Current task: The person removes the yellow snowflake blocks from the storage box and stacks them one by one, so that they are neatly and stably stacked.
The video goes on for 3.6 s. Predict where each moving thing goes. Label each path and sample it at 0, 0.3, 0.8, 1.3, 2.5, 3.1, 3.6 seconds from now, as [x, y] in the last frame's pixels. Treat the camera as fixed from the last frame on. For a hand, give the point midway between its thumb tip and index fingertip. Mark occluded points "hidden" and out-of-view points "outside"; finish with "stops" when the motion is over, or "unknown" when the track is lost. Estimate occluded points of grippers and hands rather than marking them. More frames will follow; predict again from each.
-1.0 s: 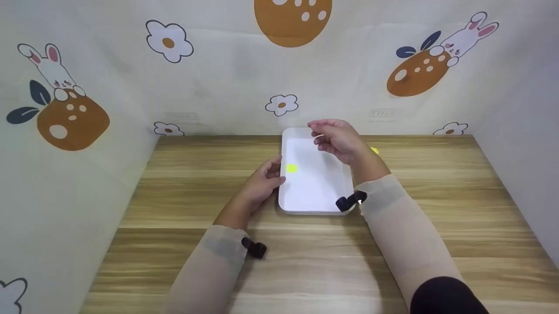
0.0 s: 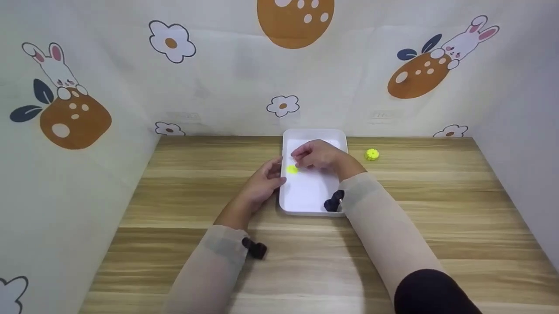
yellow snowflake block: [293, 169] [292, 169] [294, 165] [292, 160] [359, 138] [376, 146] [373, 152]
right hand: [291, 164] [292, 170] [293, 170] [291, 159] [359, 139] [376, 146] [374, 152]

